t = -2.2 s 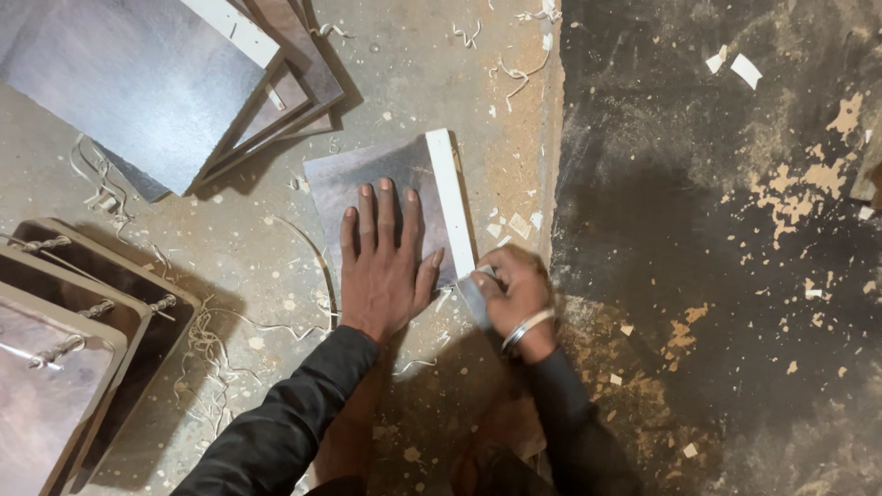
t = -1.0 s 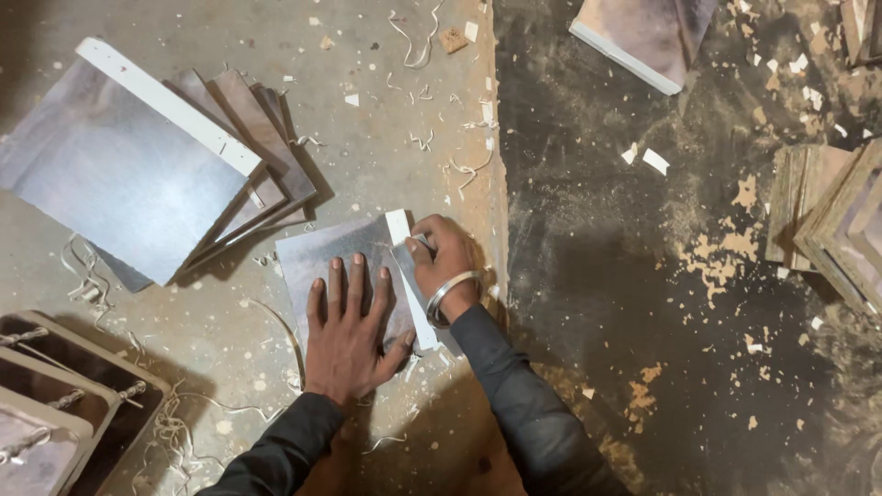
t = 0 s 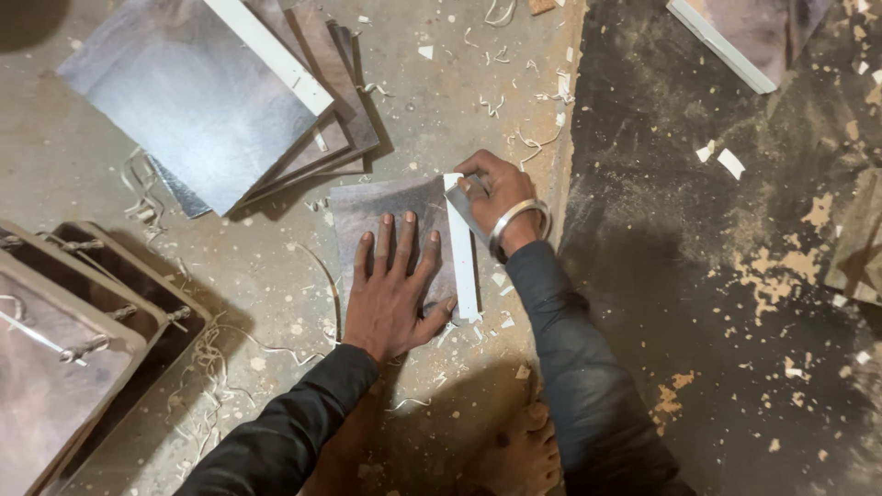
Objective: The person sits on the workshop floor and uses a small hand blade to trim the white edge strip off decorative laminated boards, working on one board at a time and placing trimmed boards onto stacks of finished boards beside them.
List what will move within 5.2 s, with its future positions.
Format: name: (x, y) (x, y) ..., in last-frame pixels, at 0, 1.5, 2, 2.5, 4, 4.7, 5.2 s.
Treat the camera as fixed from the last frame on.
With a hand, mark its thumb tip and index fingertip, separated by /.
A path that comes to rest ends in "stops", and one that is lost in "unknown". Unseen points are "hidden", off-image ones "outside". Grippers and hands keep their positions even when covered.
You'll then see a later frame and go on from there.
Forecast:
small purple marbled board with white edge: (400, 251) (418, 188) (376, 261) (375, 306) (382, 291) (391, 298) (485, 358)
flat dark metal hand blade: (466, 209) (504, 320) (518, 359) (504, 361) (474, 373) (477, 352) (569, 350)
left hand: (450, 297)/(431, 235) (359, 180)/(360, 177) (279, 218)/(334, 211) (306, 226)/(361, 222) (309, 234)/(356, 235) (325, 242)/(374, 250) (454, 268)/(487, 292)
right hand: (453, 174)/(452, 162) (515, 278)/(515, 232) (555, 317)/(540, 292) (532, 312)/(520, 293) (454, 394)/(447, 345) (475, 324)/(467, 289) (549, 330)/(548, 299)

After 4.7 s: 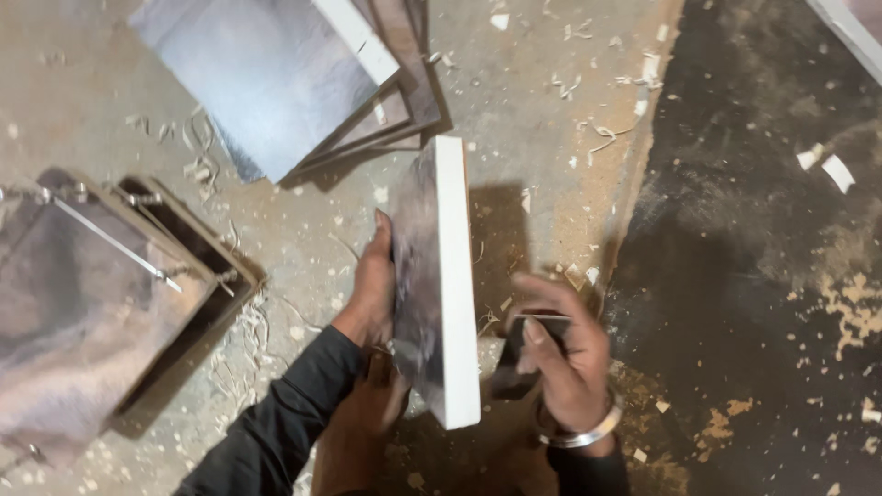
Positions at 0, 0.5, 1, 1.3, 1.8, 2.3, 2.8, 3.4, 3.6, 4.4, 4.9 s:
small purple marbled board with white edge: (436, 282) (550, 375) (612, 440) (658, 452) (648, 430) (645, 327) (672, 339) (642, 265) (632, 241) (813, 141) (813, 141)
flat dark metal hand blade: (524, 351) (634, 367) (708, 410) (732, 400) (716, 421) (697, 393) (734, 369) (748, 379) (730, 386) (692, 396) (779, 482)
left hand: (375, 218)/(421, 231) (506, 259)/(535, 287) (552, 311)/(564, 350) (579, 325)/(595, 380) (556, 312)/(562, 329) (594, 216)/(594, 222) (553, 235)/(563, 228) (542, 210)/(540, 203) (547, 196)/(545, 179) (588, 300)/(574, 312) outside/(666, 367)
right hand: (525, 322)/(518, 284) (615, 343)/(615, 308) (696, 388)/(691, 362) (715, 384)/(714, 359) (698, 411)/(700, 376) (683, 394)/(677, 350) (709, 355)/(729, 333) (738, 363)/(753, 350) (723, 382)/(753, 370) (680, 370)/(699, 355) outside/(737, 419)

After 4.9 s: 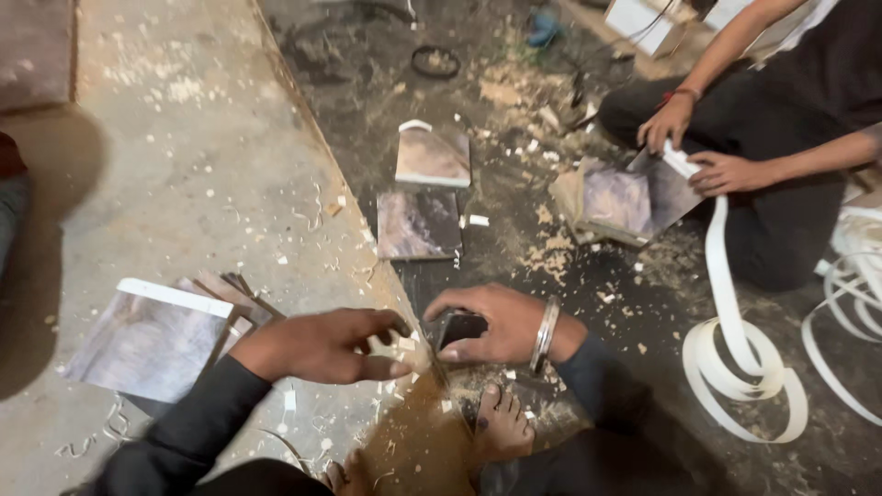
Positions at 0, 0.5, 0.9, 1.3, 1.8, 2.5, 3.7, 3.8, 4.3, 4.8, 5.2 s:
left hand: (408, 368)/(406, 330) (429, 410)/(442, 333) (431, 349)/(428, 300) (428, 345)/(419, 297) (424, 351)/(417, 333) (419, 338)/(421, 321) (420, 329)/(418, 312) (420, 331)/(412, 315) (419, 332)/(416, 316) (418, 331)/(407, 316) (415, 330)/(403, 317)
right hand: (449, 360)/(433, 323) (449, 397)/(446, 370) (450, 365)/(440, 315) (458, 365)/(433, 308) (481, 374)/(429, 325) (478, 368)/(420, 312) (475, 357)/(415, 303) (474, 357)/(414, 303) (476, 354)/(420, 305) (475, 356)/(412, 304) (470, 356)/(409, 304)

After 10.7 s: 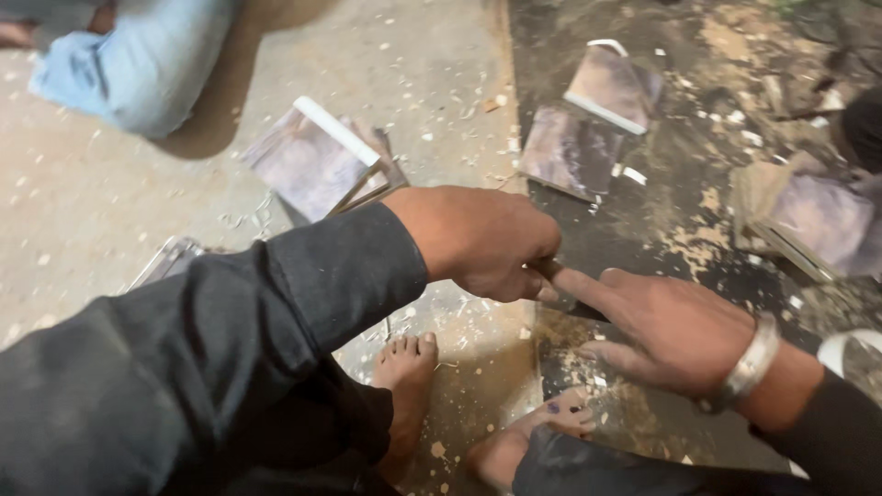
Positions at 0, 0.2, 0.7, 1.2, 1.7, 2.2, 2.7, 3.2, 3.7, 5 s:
flat dark metal hand blade: (582, 306) (565, 289) (583, 253) (534, 301) (582, 329) (558, 319) (545, 317) (544, 325) (542, 313) (538, 317)
thin curved scrap of white edge strip: (388, 308) (388, 308) (388, 308) (388, 308) (383, 308) (499, 280) (533, 292) stops
left hand: (537, 289)/(517, 279) (543, 266)/(539, 228) (455, 195)/(448, 187) (377, 302)/(384, 287) (363, 322)/(363, 302) (479, 290)/(486, 284) (519, 304)/(518, 306) (519, 307)/(517, 315) stops
right hand: (593, 353)/(556, 263) (566, 343)/(545, 252) (561, 287)/(562, 217) (522, 299)/(523, 290) (571, 317)/(573, 320) (550, 313)/(560, 313) (552, 305)/(568, 309) (549, 310)/(563, 316) (545, 300)/(561, 300) (541, 303)/(559, 306)

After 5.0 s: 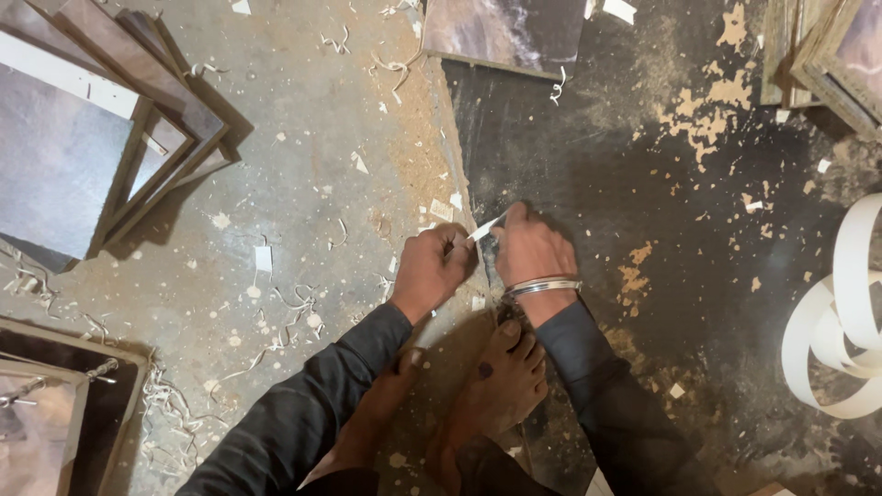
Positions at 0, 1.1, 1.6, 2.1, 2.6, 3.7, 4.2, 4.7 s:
flat dark metal hand blade: (493, 245) (536, 220) (492, 255) (500, 239) (528, 223) (627, 216) (530, 273) (458, 203)
thin curved scrap of white edge strip: (482, 230) (473, 236) (487, 233) (479, 235) (454, 208) (419, 192) (423, 185) (428, 151)
small pinkish marbled board with white edge: hidden hidden hidden hidden hidden (620, 128) (524, 192) (348, 218)
left hand: (466, 243)/(466, 250) (462, 248)/(469, 261) (472, 245)/(471, 254) (464, 243)/(467, 249) (450, 225)/(455, 213) (453, 238)/(452, 245) (390, 218)/(397, 221) (335, 213)/(308, 178)
right hand: (495, 227)/(520, 225) (532, 214)/(551, 212) (490, 241)/(514, 240) (504, 228)/(525, 223) (527, 225)/(543, 214) (584, 224)/(625, 195) (520, 284)/(532, 252) (459, 222)/(458, 189)

